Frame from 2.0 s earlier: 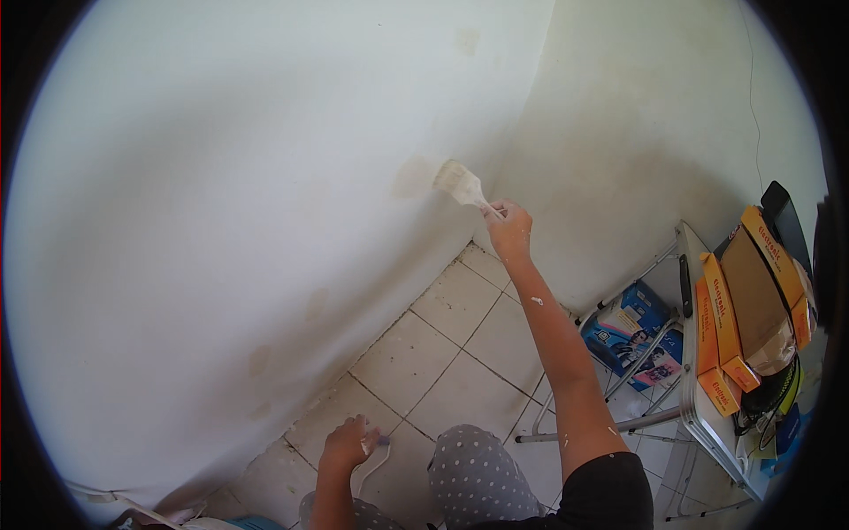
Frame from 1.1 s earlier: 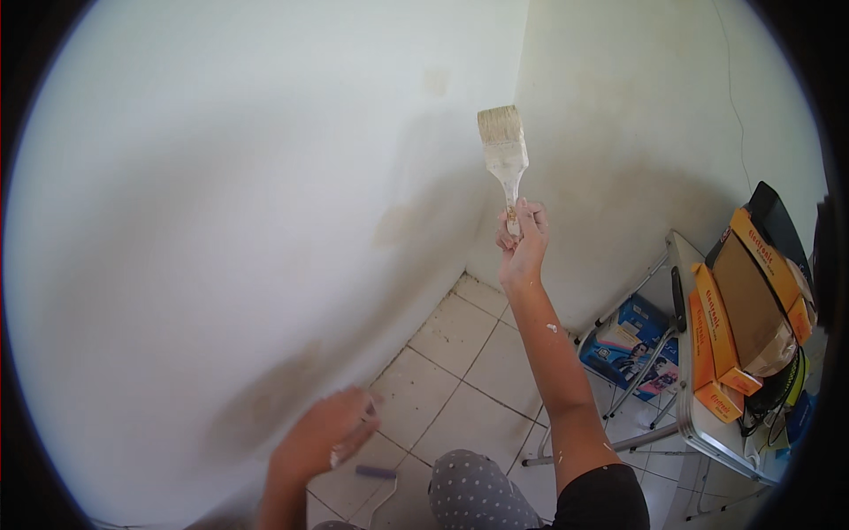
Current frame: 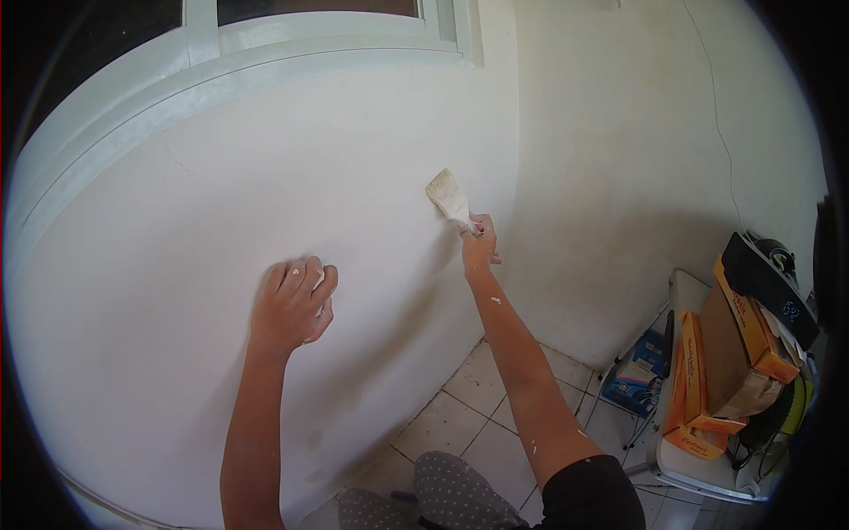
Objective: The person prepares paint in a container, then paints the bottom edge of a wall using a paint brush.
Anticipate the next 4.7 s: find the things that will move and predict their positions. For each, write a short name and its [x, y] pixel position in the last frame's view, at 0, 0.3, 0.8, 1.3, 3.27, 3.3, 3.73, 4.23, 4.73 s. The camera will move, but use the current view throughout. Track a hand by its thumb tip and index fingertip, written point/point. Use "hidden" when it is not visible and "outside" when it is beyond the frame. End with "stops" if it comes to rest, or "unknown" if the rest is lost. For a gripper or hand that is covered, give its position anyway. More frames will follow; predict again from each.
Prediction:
white paint brush: [455, 207] [475, 205] [463, 220] [466, 217] [482, 397] [479, 397] [451, 397] stops
left hand: [321, 296]/[323, 271] [320, 296]/[321, 270] [318, 291]/[321, 265] [317, 289]/[326, 270] [310, 282]/[318, 259] [310, 283]/[318, 259] [270, 288]/[282, 256] [277, 288]/[289, 256] [259, 285]/[261, 248]
right hand: [459, 223]/[466, 218] [476, 228]/[483, 223] [471, 238]/[477, 235] [484, 230]/[486, 225] [491, 399]/[493, 407] [488, 398]/[489, 406] [457, 399]/[460, 406] stops

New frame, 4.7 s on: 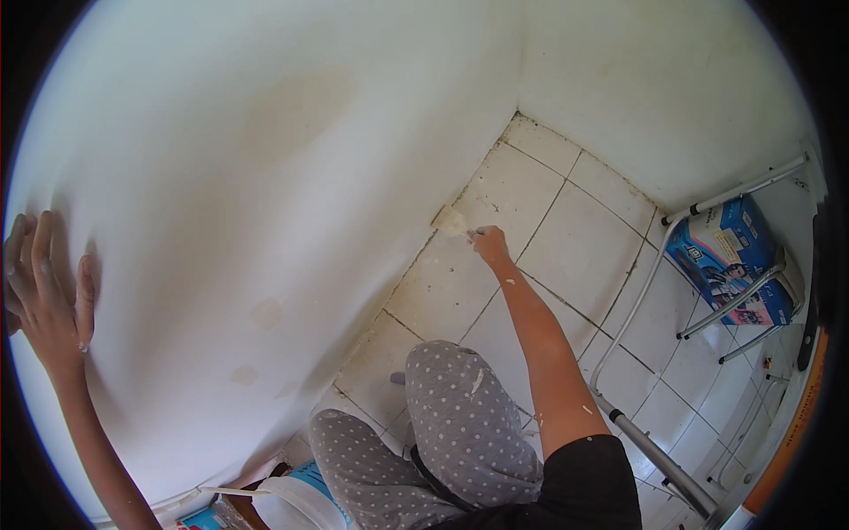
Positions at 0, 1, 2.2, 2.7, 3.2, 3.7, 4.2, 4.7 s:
white paint brush: [459, 228] [443, 248] [464, 212] [468, 210] [469, 214] [484, 262] [494, 275] [554, 268]
right hand: [467, 232]/[473, 241] [447, 251]/[455, 257] [470, 212]/[481, 220] [474, 214]/[484, 221] [477, 217]/[485, 224] [496, 270]/[494, 281] [507, 294]/[506, 305] [542, 308]/[545, 312]

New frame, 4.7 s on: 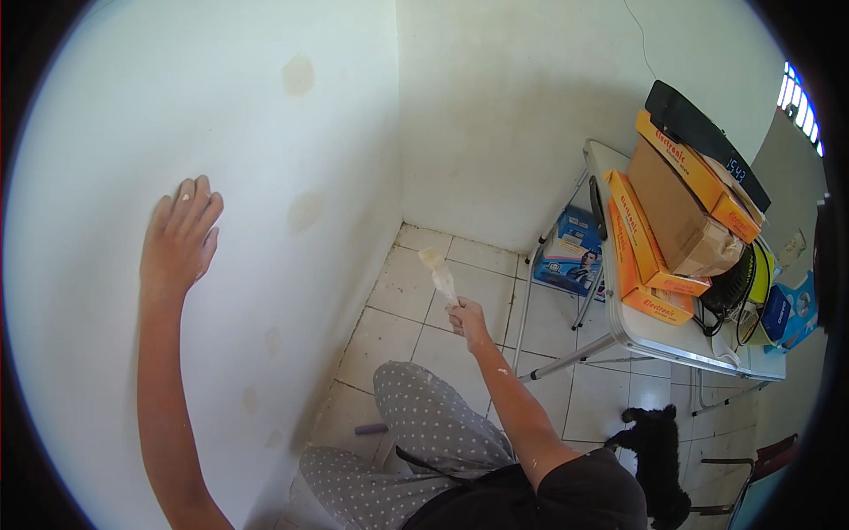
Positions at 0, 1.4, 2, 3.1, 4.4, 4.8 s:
white paint brush: [444, 282] [429, 279] [384, 223] [122, 4] hidden [64, 86]
left hand: [208, 226]/[209, 196] [208, 224]/[210, 197] [152, 227]/[140, 199] [63, 272]/[38, 256] [72, 258]/[50, 250] [72, 260]/[50, 252]
right hand: [446, 307]/[449, 310] [442, 293]/[435, 312] [405, 245]/[402, 234] unknown

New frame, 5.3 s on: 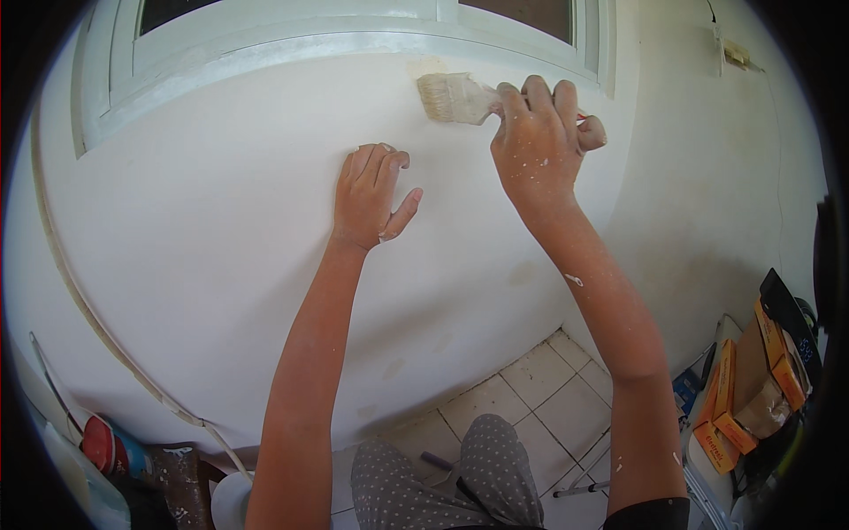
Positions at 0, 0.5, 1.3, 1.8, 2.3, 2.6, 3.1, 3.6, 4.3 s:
white paint brush: [480, 102] [476, 72] [500, 71] [509, 64] [519, 66] [612, 71] [599, 175] [569, 142] [560, 120]
left hand: [418, 186]/[402, 166] [417, 187]/[403, 167] [417, 187]/[406, 170] [418, 188]/[408, 171] [414, 188]/[404, 175] [417, 189]/[405, 177] [418, 205]/[410, 196] [416, 214]/[413, 202] [415, 215]/[413, 203]
right hand: [526, 116]/[513, 107] [522, 85]/[515, 71] [533, 72]/[526, 66] [541, 64]/[533, 58] [552, 71]/[545, 63] [634, 93]/[622, 103] [614, 189]/[602, 205] [588, 158]/[591, 168] [583, 137]/[580, 141]

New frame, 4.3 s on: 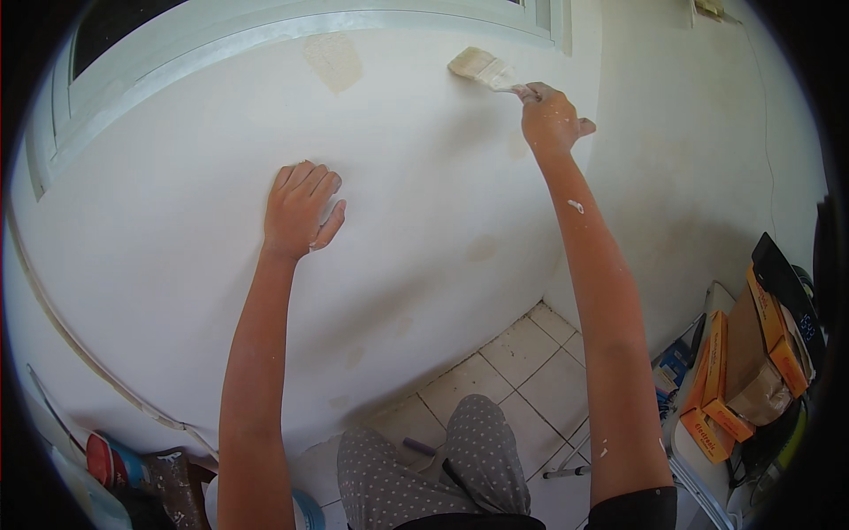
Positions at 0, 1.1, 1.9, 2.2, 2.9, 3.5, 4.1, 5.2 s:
white paint brush: [500, 79] [497, 88] [508, 215] [491, 182] [477, 186] [485, 189] [481, 172] [378, 164]
left hand: [338, 201]/[333, 188] [338, 199]/[332, 189] [227, 267]/[222, 256] [229, 274]/[221, 258] [230, 272]/[222, 258] [229, 271]/[221, 258] [228, 271]/[221, 257] [191, 291]/[181, 287]
right hand: [528, 94]/[526, 99] [524, 99]/[526, 108] [519, 234]/[516, 249] [498, 202]/[505, 210] [488, 209]/[499, 216] [496, 212]/[507, 218] [491, 198]/[501, 205] [410, 198]/[412, 171]

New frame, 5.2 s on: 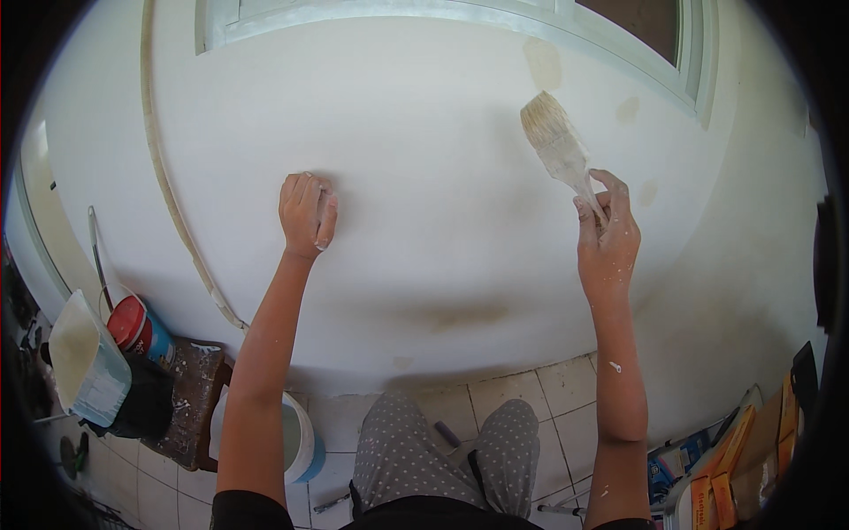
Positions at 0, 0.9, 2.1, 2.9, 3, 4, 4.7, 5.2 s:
white paint brush: [569, 163] [528, 117] [689, 274] [694, 200] [693, 200] [693, 181] [702, 228] [657, 281]
left hand: [339, 200]/[330, 193] [343, 203]/[333, 193] [539, 222]/[545, 209] [523, 234]/[542, 215] stops
right hand: [584, 200]/[593, 180] [562, 153]/[552, 127] [690, 290]/[693, 295] [692, 217]/[698, 202] [692, 217]/[698, 201] [703, 202]/[701, 186] [702, 249]/[704, 231] [654, 295]/[660, 283]

